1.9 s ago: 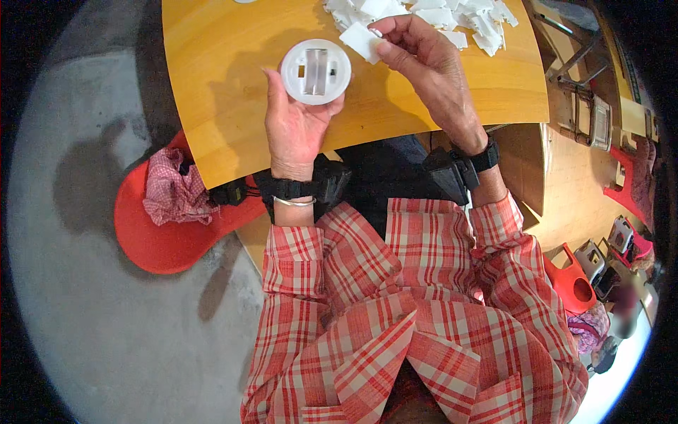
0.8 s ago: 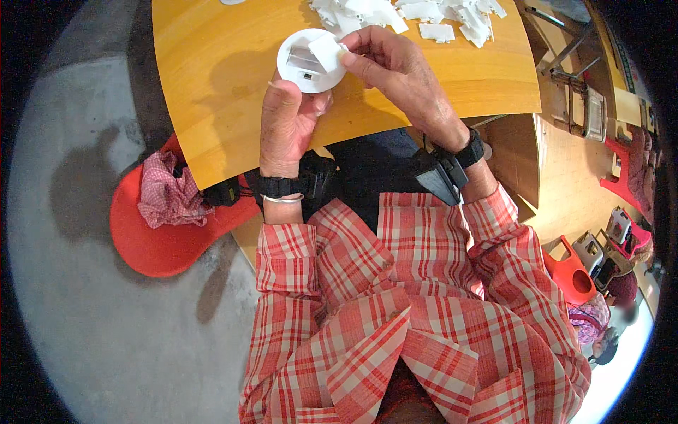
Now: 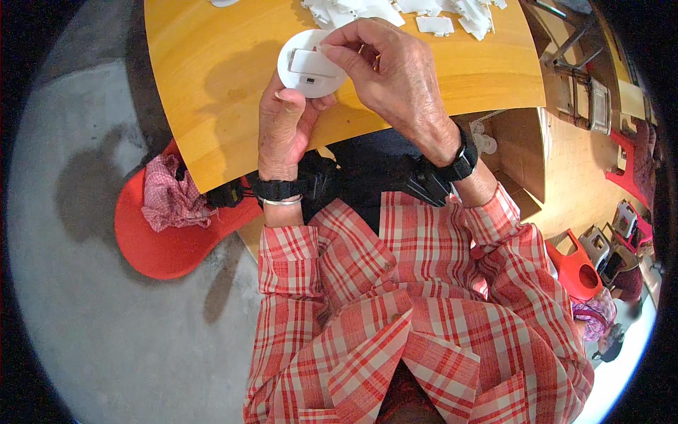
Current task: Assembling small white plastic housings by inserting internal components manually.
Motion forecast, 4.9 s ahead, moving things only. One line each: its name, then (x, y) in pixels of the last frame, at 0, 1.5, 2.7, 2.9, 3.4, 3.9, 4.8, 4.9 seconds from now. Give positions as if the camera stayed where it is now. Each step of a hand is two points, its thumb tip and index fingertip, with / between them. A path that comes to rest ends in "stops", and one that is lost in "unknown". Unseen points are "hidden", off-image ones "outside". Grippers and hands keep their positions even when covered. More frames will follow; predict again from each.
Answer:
round white plastic housing: (312, 64) (313, 62) (305, 68) (307, 73) (302, 84) (363, 45) (478, 161) hidden
small white rectangular battery cover: (315, 64) (311, 60) (304, 67) (306, 71) (303, 82) (362, 43) hidden hidden
left hand: (285, 91)/(305, 53) (281, 88)/(307, 55) (295, 69)/(292, 55) (296, 68)/(293, 56) (296, 62)/(297, 67) (303, 41)/(299, 42) outside outside
right hand: (338, 51)/(337, 42) (336, 46)/(338, 39) (307, 65)/(333, 59) (309, 63)/(330, 60) (331, 62)/(318, 55) (404, 48)/(404, 21) (480, 164)/(476, 170) (483, 164)/(481, 170)

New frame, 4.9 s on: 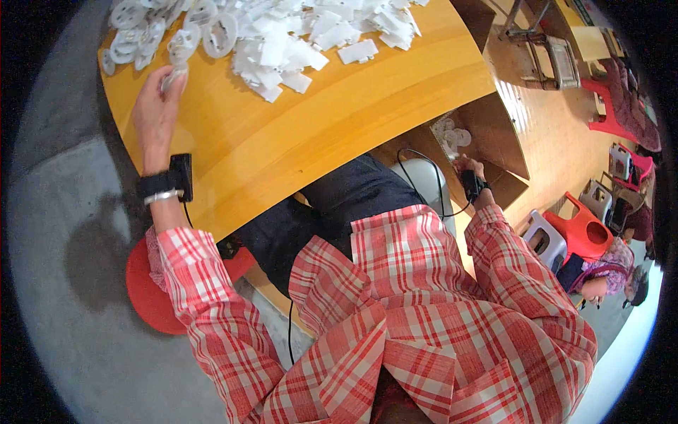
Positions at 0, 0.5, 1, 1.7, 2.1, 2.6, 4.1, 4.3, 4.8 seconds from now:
round white plastic housing: (173, 78) (184, 119) (225, 115) (229, 123) (232, 115) (234, 114) (240, 118) (240, 122) (245, 125)
small white rectangular battery cover: (358, 51) (358, 51) (353, 52) (367, 139) (243, 123) (226, 123) (235, 119) (240, 121) (244, 124)
left hand: (177, 81)/(164, 73) (167, 137)/(185, 105) (198, 136)/(222, 103) (193, 137)/(216, 113) (198, 132)/(221, 106) (200, 130)/(221, 104) (201, 130)/(221, 103) (216, 127)/(224, 104) (234, 130)/(236, 112)
right hand: (454, 157)/(454, 163) (496, 75)/(495, 75) (370, 76)/(360, 55) (393, 137)/(371, 128) (254, 116)/(256, 101) (230, 112)/(233, 101) (256, 121)/(241, 111) (250, 115)/(237, 98) (242, 113)/(258, 102)

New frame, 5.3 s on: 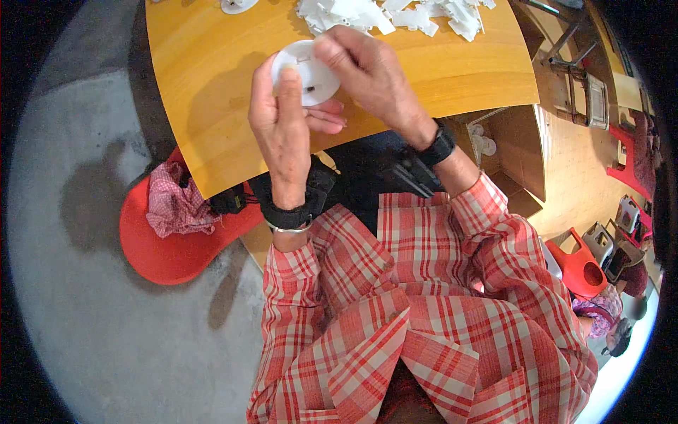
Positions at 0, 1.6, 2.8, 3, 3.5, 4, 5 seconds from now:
round white plastic housing: (306, 73) (482, 168) hidden hidden hidden hidden hidden
round white plastic housing: (238, 4) outside (282, 67) (286, 70) (282, 67) stops
small white rectangular battery cover: hidden hidden hidden outside (274, 67) stops
left hand: (291, 70)/(296, 58) (264, 6)/outside (238, 65)/(279, 47) (233, 67)/(276, 49) (234, 64)/(275, 48) stops
right hand: (312, 51)/(323, 57) (477, 174)/(477, 174) (353, 3)/outside outside (290, 47)/(292, 36) (288, 52)/(294, 41) (290, 48)/(301, 42)

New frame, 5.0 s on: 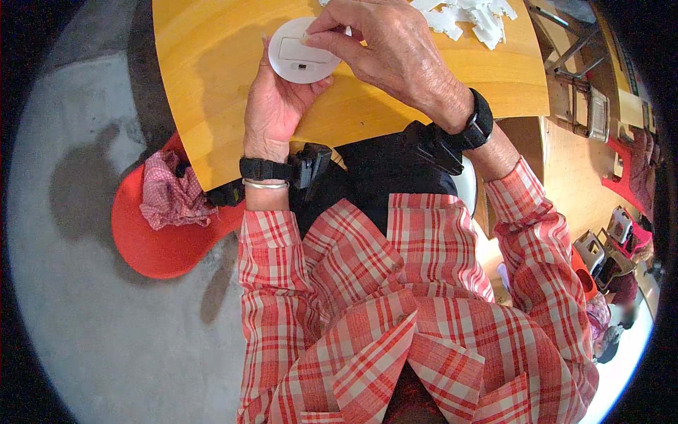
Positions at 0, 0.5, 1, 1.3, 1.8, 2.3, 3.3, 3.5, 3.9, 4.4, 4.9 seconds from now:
round white plastic housing: (304, 51) (307, 51) (314, 54) (324, 52) (329, 62) (320, 68) (330, 82) (333, 77) (337, 78) (550, 102) (485, 160)
small white rectangular battery cover: (304, 50) (308, 49) (313, 54) (321, 51) (328, 61) (321, 67) (331, 81) (333, 77) (337, 77) (550, 101) hidden
left hand: (256, 43)/(297, 29) (260, 46)/(297, 32) (266, 51)/(294, 34) (266, 49)/(304, 34) (311, 50)/(319, 46) (314, 54)/(314, 57) (325, 65)/(319, 62) (316, 69)/(318, 56) (327, 75)/(323, 56) (321, 51)/(317, 30) outside
right hand: (322, 34)/(333, 29) (327, 40)/(334, 29) (336, 53)/(329, 23) (338, 48)/(341, 23) (332, 55)/(347, 51) (337, 58)/(339, 59) (348, 92)/(346, 63) (354, 84)/(346, 56) (357, 79)/(353, 53) (546, 118)/(545, 107) (488, 160)/(484, 162)

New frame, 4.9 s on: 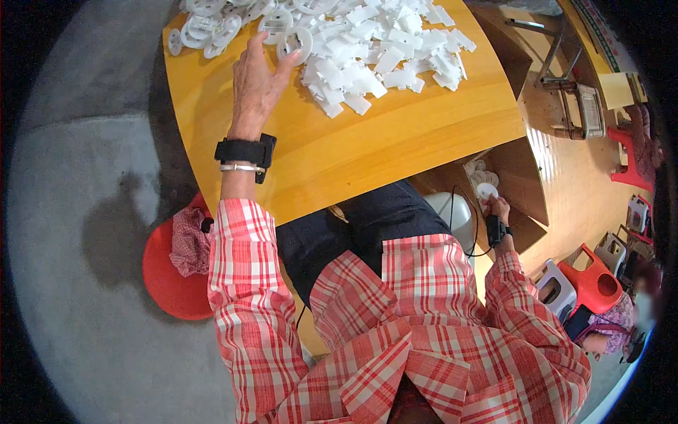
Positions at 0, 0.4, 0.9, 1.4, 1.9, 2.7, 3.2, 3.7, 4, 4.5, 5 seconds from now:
round white plastic housing: (295, 45) (293, 52) (264, 98) (291, 126) (290, 126) (290, 128) (293, 127) stops
small white rectangular battery cover: (357, 103) (357, 103) (357, 103) (357, 103) (357, 103) (361, 105) (367, 108) (299, 128) (292, 131) stops
left hand: (295, 55)/(263, 37) (305, 61)/(275, 39) (265, 111)/(258, 94) (290, 137)/(280, 121) (292, 137)/(282, 120) (294, 137)/(283, 120) (297, 139)/(285, 120) (302, 140)/(284, 119) stops
right hand: (491, 192)/(487, 194) (481, 201)/(481, 202) (498, 188)/(498, 189) (459, 104)/(464, 94) (360, 97)/(377, 73) (368, 107)/(359, 85) (374, 109)/(371, 92) (310, 117)/(311, 105) (298, 116)/(303, 108) stops

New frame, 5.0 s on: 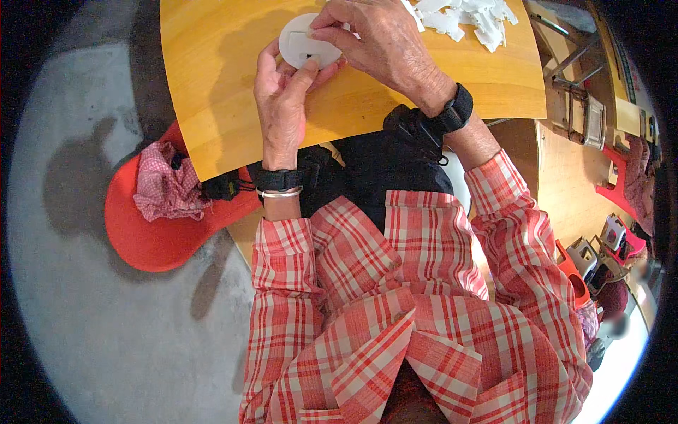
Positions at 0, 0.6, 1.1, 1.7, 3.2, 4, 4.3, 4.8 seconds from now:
round white plastic housing: (310, 41) (315, 49) (315, 50) (313, 50) (544, 144) hidden hidden hidden
round white plastic housing: outside outside outside outside outside outside outside (289, 26)
left hand: (315, 59)/(295, 35) (306, 52)/(289, 39) (306, 53)/(295, 37) (305, 49)/(303, 37) (315, 46)/(302, 45) outside outside (293, 45)/(287, 16)
right hand: (323, 29)/(330, 23) (329, 37)/(336, 19) (320, 45)/(335, 35) (326, 35)/(333, 34) (540, 149)/(534, 148) (498, 156)/(496, 156) (549, 138)/(550, 136) (408, 16)/(406, 3)

